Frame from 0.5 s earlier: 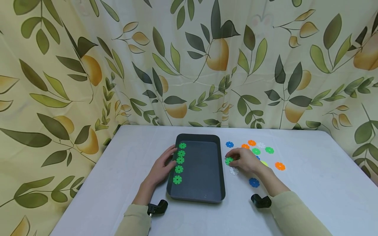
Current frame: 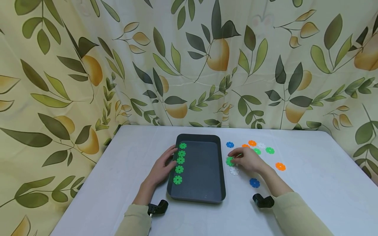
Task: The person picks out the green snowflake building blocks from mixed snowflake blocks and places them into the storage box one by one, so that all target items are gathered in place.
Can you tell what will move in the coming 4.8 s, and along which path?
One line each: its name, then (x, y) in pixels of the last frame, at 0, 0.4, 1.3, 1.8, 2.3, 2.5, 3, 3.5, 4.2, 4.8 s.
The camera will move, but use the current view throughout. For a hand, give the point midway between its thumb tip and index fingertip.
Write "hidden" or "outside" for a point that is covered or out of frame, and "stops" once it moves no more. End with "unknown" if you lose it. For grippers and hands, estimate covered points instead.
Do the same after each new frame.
green snowflake block: (230, 161) (232, 155) (223, 144) (213, 141) (205, 142) (202, 141) (195, 142) (192, 141) (190, 145) (192, 145)
right hand: (236, 158) (238, 152) (230, 141) (221, 139) (213, 139) (210, 139) (203, 140) (200, 139) (198, 142) (199, 143)

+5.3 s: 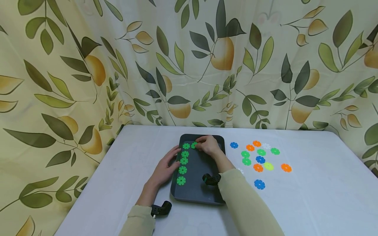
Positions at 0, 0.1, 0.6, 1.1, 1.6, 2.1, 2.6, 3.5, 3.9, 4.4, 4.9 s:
right hand: (203, 143) (203, 143) (205, 142) (207, 140) (214, 138) (230, 138) (248, 144) (253, 151) (253, 155) (253, 159) (252, 160)

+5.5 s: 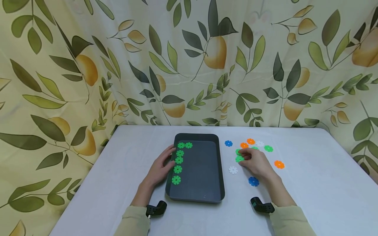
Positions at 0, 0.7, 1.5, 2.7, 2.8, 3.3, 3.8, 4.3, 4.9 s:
green snowflake block: (240, 159) (238, 159) (237, 156) (220, 140) (217, 139) (204, 139) (196, 142) (189, 148) (189, 151)
right hand: (246, 158) (244, 158) (243, 154) (228, 137) (226, 137) (212, 136) (203, 139) (198, 144) (196, 148)

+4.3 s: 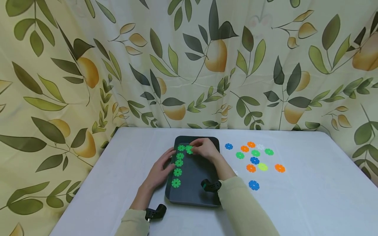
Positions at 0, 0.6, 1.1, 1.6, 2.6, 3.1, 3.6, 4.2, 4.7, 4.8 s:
right hand: (198, 147) (196, 151) (197, 151) (198, 149) (211, 141) (229, 140) (241, 143) (247, 147) stops

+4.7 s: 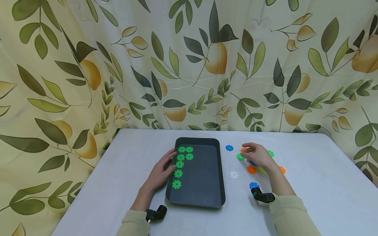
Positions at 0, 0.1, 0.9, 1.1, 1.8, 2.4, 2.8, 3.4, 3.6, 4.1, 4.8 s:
green snowflake block: (240, 157) (240, 157) (240, 157) (240, 157) (239, 156) (237, 156) (236, 153) (231, 149) (228, 147) (219, 145) (202, 148)
right hand: (248, 150) (248, 151) (246, 155) (246, 155) (245, 156) (243, 154) (241, 151) (237, 146) (234, 145) (225, 142) (209, 145)

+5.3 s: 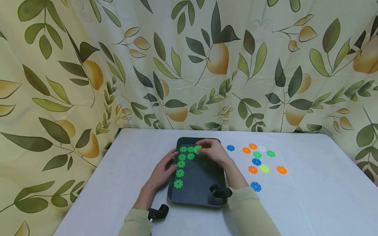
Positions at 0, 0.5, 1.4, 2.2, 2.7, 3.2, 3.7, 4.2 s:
green snowflake block: (197, 149) (193, 153) (192, 162) stops
right hand: (204, 147) (200, 151) (198, 160) (198, 159) (199, 157) (202, 154) (215, 147) (234, 143)

